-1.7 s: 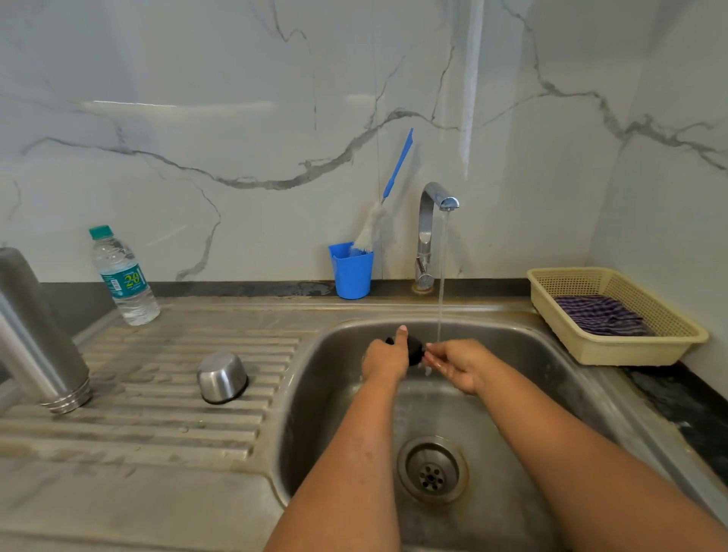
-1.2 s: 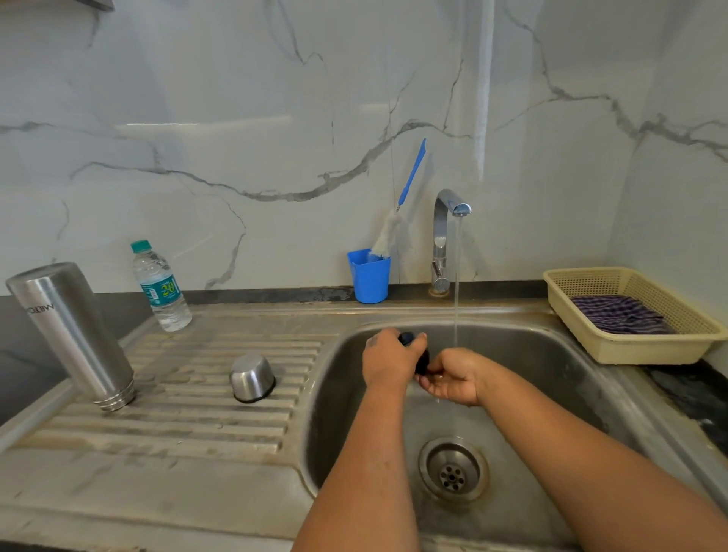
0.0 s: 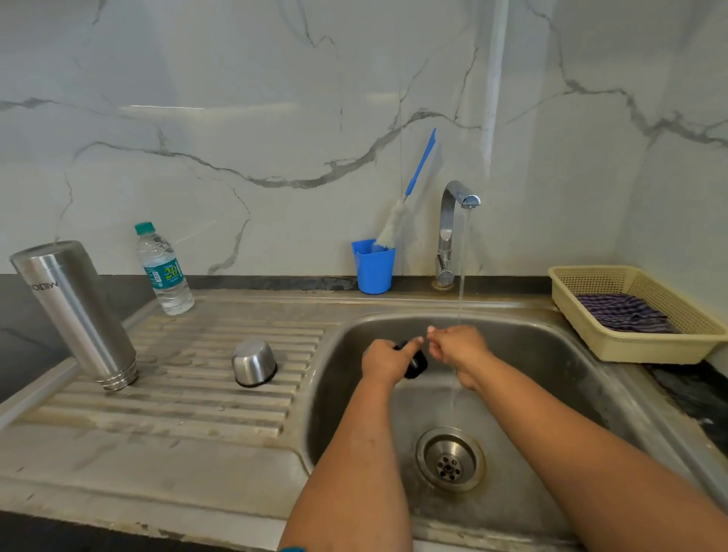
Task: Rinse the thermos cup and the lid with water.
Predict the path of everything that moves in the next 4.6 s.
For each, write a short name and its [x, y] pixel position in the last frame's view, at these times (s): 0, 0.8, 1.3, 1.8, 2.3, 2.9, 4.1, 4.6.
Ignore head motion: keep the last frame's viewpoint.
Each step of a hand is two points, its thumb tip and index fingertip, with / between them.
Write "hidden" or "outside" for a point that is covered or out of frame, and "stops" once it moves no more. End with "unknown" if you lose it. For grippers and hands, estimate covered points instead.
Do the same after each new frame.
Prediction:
black thermos lid: [414, 360] [439, 377] [450, 374] [304, 366] [160, 373] [155, 368] [167, 368] [167, 368]
small steel thermos cup: [254, 363] [254, 363] [254, 363] [254, 363] [254, 363] [254, 363] [451, 316] [451, 318]
left hand: [414, 333]/[407, 355] [391, 347]/[376, 368] [412, 372]/[401, 357] [287, 366]/[285, 361] [137, 395]/[137, 374] [139, 392]/[138, 365] [444, 320]/[452, 323] [449, 314]/[458, 316]
right hand: [422, 329]/[423, 338] [431, 358]/[441, 349] [433, 362]/[457, 357] [290, 392]/[306, 353] [176, 381]/[177, 363] [191, 349]/[184, 332] [456, 319]/[457, 303] [456, 306]/[456, 305]

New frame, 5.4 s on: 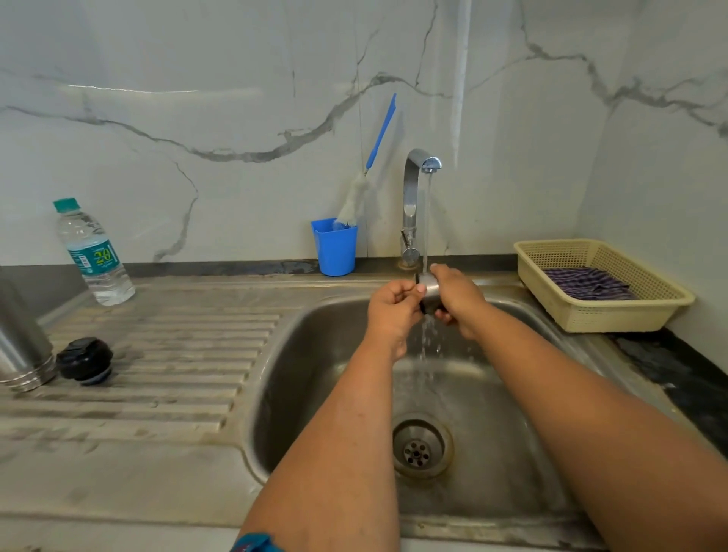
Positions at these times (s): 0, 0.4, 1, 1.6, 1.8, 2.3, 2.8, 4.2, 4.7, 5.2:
left hand: [422, 291]/[422, 291] [425, 294]/[423, 294] [415, 284]/[423, 289] [406, 291]/[419, 293] [408, 294]/[422, 296] [405, 298]/[416, 299] [413, 281]/[426, 287] [418, 291]/[422, 294] [415, 294]/[420, 286] [391, 301]/[394, 319]
right hand: [433, 268]/[430, 285] [438, 273]/[431, 293] [426, 273]/[428, 278] [442, 265]/[433, 290] [439, 266]/[433, 291] [430, 273]/[426, 288] [437, 310]/[415, 292] [422, 317]/[414, 314] [431, 326]/[405, 311] [424, 315]/[421, 312]

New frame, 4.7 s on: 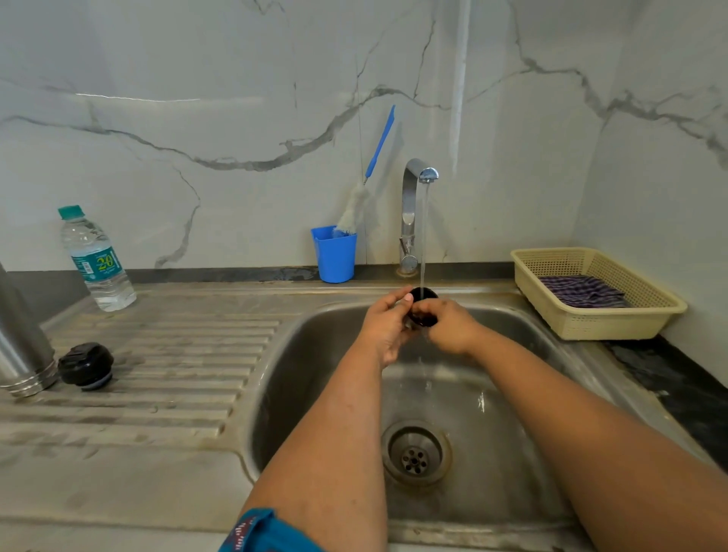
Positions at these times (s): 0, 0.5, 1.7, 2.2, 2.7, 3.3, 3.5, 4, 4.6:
small steel thermos cup: [422, 306] [419, 290] [422, 313] [424, 293] [425, 305] [417, 298] [419, 306] [420, 311] [421, 304]
left hand: [413, 302]/[418, 294] [389, 309]/[393, 326] [415, 307]/[420, 306] [399, 293]/[413, 304] [412, 300]/[422, 304] [410, 294]/[412, 296] [417, 303]/[416, 304] [416, 301]/[415, 305] [419, 299]/[421, 307]
right hand: [428, 333]/[403, 319] [422, 322]/[419, 319] [421, 333]/[416, 329] [427, 289]/[423, 283] [422, 301]/[414, 296] [432, 326]/[403, 303] [438, 337]/[408, 316] [434, 336]/[409, 324] [424, 326]/[417, 322]

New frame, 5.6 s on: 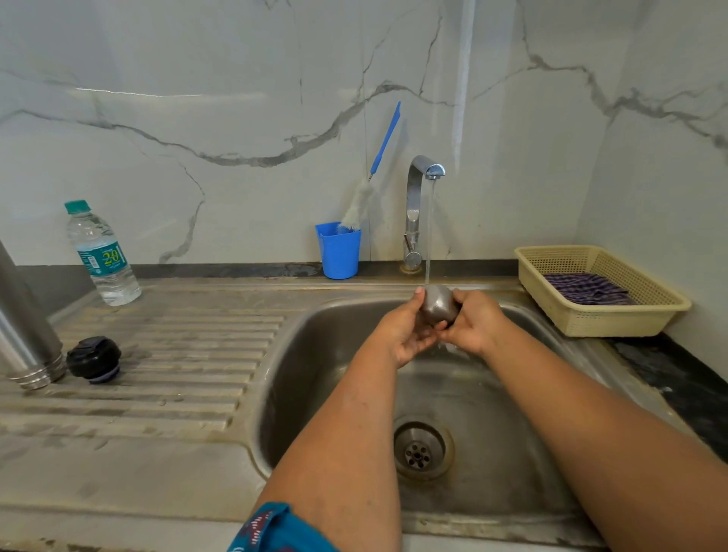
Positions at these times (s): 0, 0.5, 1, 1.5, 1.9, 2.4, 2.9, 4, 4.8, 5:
small steel thermos cup: [439, 305] [420, 310] [425, 303] [437, 298] [412, 316] [416, 309] [382, 321] [409, 347] [471, 416] [431, 345]
left hand: [423, 292]/[433, 306] [407, 298]/[422, 302] [407, 298]/[420, 294] [423, 293]/[429, 303] [401, 304]/[418, 312] [415, 293]/[410, 302] [392, 312]/[368, 313] [416, 337]/[394, 321] [384, 394]/[393, 377] [396, 381]/[391, 375]
right hand: [448, 294]/[435, 293] [418, 323]/[412, 310] [418, 315]/[415, 302] [454, 291]/[440, 293] [412, 317]/[408, 289] [426, 295]/[423, 283] [437, 271]/[421, 254] [405, 389]/[409, 327] [447, 432]/[449, 389] [420, 370]/[430, 344]

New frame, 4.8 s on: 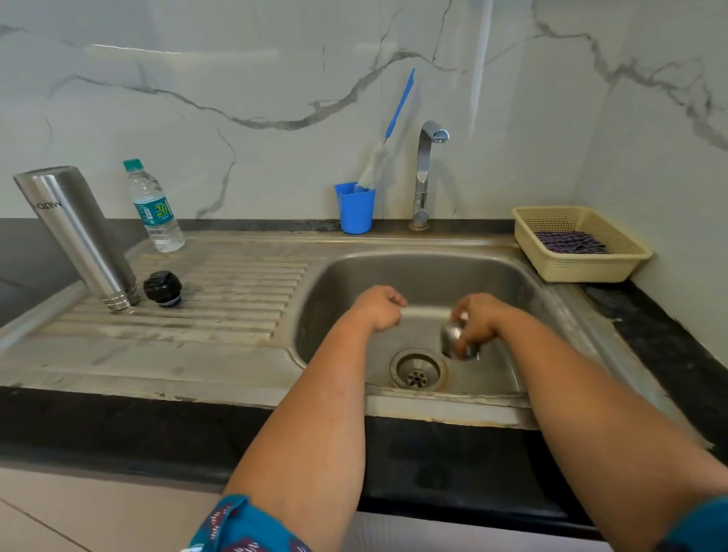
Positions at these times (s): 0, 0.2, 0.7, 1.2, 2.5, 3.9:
small steel thermos cup: [460, 339] [430, 282] [430, 309] [308, 270] [212, 292] [211, 296]
left hand: [391, 322]/[399, 311] [401, 312]/[397, 309] [403, 294]/[401, 303] [275, 275]/[292, 256] [181, 314]/[191, 288] [59, 249]/[42, 230]
right hand: [439, 348]/[444, 320] [419, 298]/[430, 283] [418, 314]/[433, 301] [300, 292]/[316, 248] [214, 305]/[222, 274] [123, 231]/[118, 213]

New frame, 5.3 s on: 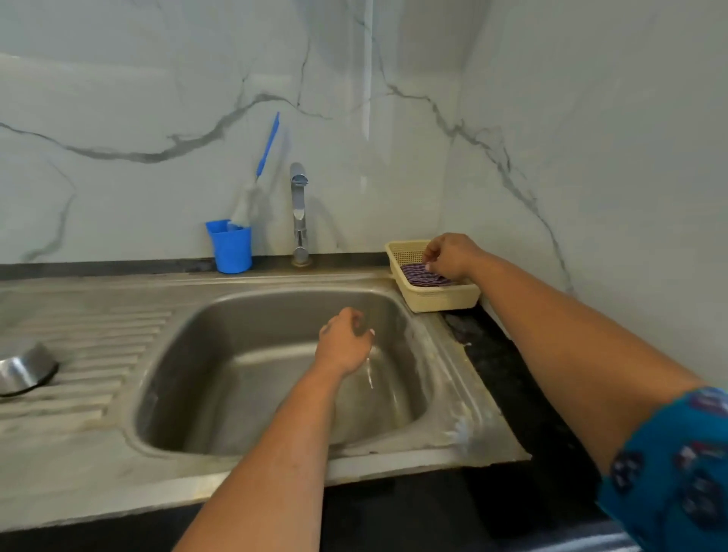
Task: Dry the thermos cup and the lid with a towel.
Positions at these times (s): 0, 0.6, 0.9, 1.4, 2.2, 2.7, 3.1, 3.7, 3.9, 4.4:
steel thermos flask: outside outside outside outside outside outside [252, 307] [277, 295] [268, 295] [253, 279]
purple checked towel: [422, 274] [419, 252] [399, 217] [70, 311] outside [66, 290] [294, 352] [254, 298] [282, 286] [303, 249]
left hand: [372, 331]/[357, 318] [376, 329]/[363, 319] [360, 310]/[349, 299] outside outside outside [154, 328]/[193, 347] [203, 280]/[228, 307] [208, 285]/[223, 303] [194, 279]/[209, 295]
right hand: [425, 267]/[423, 261] [424, 251]/[433, 244] [412, 191]/[407, 195] [43, 288]/[36, 296] outside outside/[60, 225] [270, 290]/[276, 308] [229, 338]/[224, 284] [266, 302]/[263, 261] [289, 273]/[296, 234]

